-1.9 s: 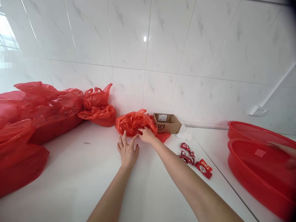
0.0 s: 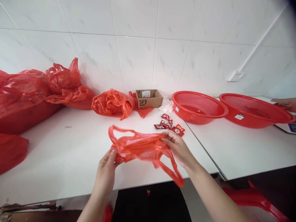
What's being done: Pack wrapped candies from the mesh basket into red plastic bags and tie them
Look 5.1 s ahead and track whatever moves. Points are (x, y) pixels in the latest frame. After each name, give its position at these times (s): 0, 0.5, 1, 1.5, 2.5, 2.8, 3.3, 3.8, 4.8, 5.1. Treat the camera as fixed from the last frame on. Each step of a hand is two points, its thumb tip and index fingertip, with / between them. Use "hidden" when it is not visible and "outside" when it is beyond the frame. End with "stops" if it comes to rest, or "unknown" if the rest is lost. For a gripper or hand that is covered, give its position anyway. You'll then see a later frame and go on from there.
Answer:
red plastic bag: (142, 149) (146, 154) (154, 153) (143, 152) (155, 152) (148, 155) (149, 169) (146, 173) (141, 168) (143, 170)
orange-red candy packet: (180, 128) (180, 128) (180, 128) (180, 128) (174, 128) (164, 141) (143, 167) (145, 173) stops
red candy packet with oval logo: (178, 131) (178, 131) (178, 131) (178, 131) (178, 131) (178, 131) (174, 134) (146, 155) (145, 154) (144, 154)
bunch of dark red candy packets: (164, 125) (164, 125) (164, 125) (164, 125) (164, 125) (164, 125) (164, 125) (164, 125) (171, 121) (148, 137)
left hand: (118, 149)/(124, 149) (132, 159)/(135, 153) (135, 151)/(140, 149) (105, 153)/(98, 169) (120, 148)/(129, 149) (119, 151)/(129, 152) (116, 162)/(124, 161) (121, 150)/(127, 136) (119, 151)/(122, 137) (118, 148)/(123, 135)
right hand: (160, 139)/(158, 138) (164, 139)/(161, 137) (172, 146)/(164, 145) (175, 154)/(170, 150) (178, 129)/(175, 131) (164, 147)/(152, 145) (174, 135)/(171, 133) (153, 150)/(146, 142) (170, 116)/(169, 120) (150, 132)/(150, 138)

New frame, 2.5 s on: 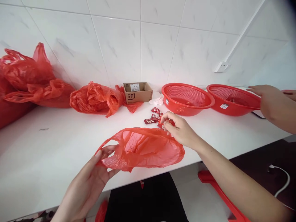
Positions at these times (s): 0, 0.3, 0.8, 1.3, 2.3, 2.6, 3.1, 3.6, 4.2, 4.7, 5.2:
red plastic bag: (143, 149) (135, 153) (137, 168) (132, 173) (128, 167) (130, 170) (129, 170) (129, 172) (126, 172) (127, 172) (128, 169)
orange-red candy packet: (163, 123) (153, 136) (130, 166) (132, 173) (132, 171) (131, 171) (130, 172) (130, 172) (127, 171) stops
red candy packet with oval logo: (166, 125) (166, 125) (164, 128) (133, 154) (132, 152) (130, 153) hidden hidden hidden (127, 153) (126, 152)
bunch of dark red candy packets: (153, 118) (153, 118) (153, 118) (153, 118) (160, 115) (134, 135) (136, 149) (135, 152) (136, 169) (136, 168) (135, 166)
red candy packet with white emblem: (155, 110) (155, 110) (155, 110) (155, 110) (155, 110) (155, 110) (155, 110) (155, 110) (155, 110) (155, 110) (136, 118)
left hand: (102, 150)/(114, 149) (101, 153)/(114, 152) (98, 166)/(109, 162) (102, 152)/(111, 135) (101, 153)/(106, 137) (100, 150)/(107, 134) (96, 154)/(105, 138) (97, 153)/(105, 138) (94, 155)/(103, 139) (95, 156)/(102, 138) (95, 149)/(104, 135)
right hand: (167, 123)/(164, 125) (151, 143)/(139, 142) (164, 129)/(161, 128) (140, 148)/(132, 140) (159, 110)/(159, 114) (134, 130)/(135, 136) (133, 146)/(135, 151) (130, 151)/(133, 152) (137, 148)/(129, 140) (160, 109)/(159, 106) (137, 123)/(134, 121)

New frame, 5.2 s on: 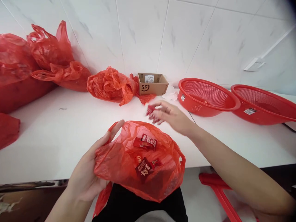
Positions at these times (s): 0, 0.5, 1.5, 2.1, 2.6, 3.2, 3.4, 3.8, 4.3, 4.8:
red plastic bag: (140, 160) (133, 154) (136, 154) (141, 136) (133, 124) (134, 119) (134, 127) (132, 143) (154, 126) (157, 129)
bunch of dark red candy packets: (147, 158) (138, 166) (140, 171) hidden hidden hidden hidden hidden hidden hidden
red candy packet with white emblem: (151, 110) (149, 135) (143, 147) hidden hidden hidden hidden hidden hidden hidden
left hand: (111, 136)/(119, 123) (105, 137)/(115, 123) (106, 134)/(118, 123) (57, 116)/(68, 118) (61, 96)/(66, 89) (68, 91)/(76, 79) (75, 97)/(84, 87) (81, 139)/(88, 123) (107, 137)/(112, 126) unknown
right hand: (153, 115)/(149, 113) (150, 140)/(147, 137) (151, 147)/(148, 131) (180, 137)/(180, 133) (193, 106)/(184, 109) (188, 100)/(183, 103) (174, 113)/(169, 110) (174, 151)/(160, 140) (191, 95)/(187, 91) (203, 99)/(197, 96)

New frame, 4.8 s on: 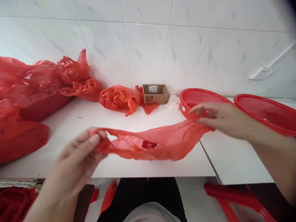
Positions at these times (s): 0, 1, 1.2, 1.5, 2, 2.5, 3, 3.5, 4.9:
red plastic bag: (155, 142) (141, 137) (138, 141) (137, 144) (143, 143) (149, 138) (148, 139) (149, 146) (148, 142)
right hand: (192, 120)/(189, 115) (132, 90)/(129, 89) (147, 107)/(141, 100) (147, 121)/(143, 116) (143, 121)/(140, 123) (166, 116)/(166, 121) (159, 125)/(158, 126) (154, 138)/(154, 134) (158, 125)/(156, 123)

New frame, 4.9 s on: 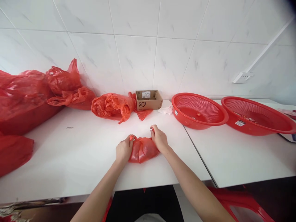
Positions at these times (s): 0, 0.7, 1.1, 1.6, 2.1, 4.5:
red plastic bag: (142, 150) (143, 146) (147, 145) (145, 143) (144, 141) (70, 128)
left hand: (132, 138)/(135, 141) (134, 137)/(134, 136) (141, 134)/(141, 134) (141, 133)/(141, 134) (133, 134)/(131, 136) (112, 88)/(112, 89)
right hand: (152, 131)/(150, 130) (148, 132)/(150, 131) (146, 137)/(149, 133) (153, 131)/(154, 132) (161, 131)/(159, 129) (154, 128)/(153, 125)

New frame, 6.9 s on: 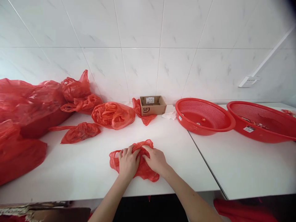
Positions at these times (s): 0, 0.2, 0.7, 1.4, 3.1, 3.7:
red plastic bag: (136, 160) (139, 149) (146, 154) (152, 167) (154, 166) (145, 167)
red mesh basket: (205, 117) (205, 117) (205, 117) (203, 137) stops
small red candy with round label: hidden hidden hidden (186, 126) (147, 160) (147, 160)
small red wrapped candy: hidden hidden hidden hidden (178, 131) (152, 157)
left hand: (135, 153)/(138, 149) (115, 153)/(120, 148) (123, 160)/(128, 154) (129, 167)/(130, 158) (132, 169)/(129, 155) (132, 169)/(127, 155)
right hand: (146, 154)/(143, 145) (163, 151)/(157, 142) (191, 131)/(190, 124) (189, 124)/(186, 118) (174, 130)/(174, 130) (154, 156)/(150, 159)

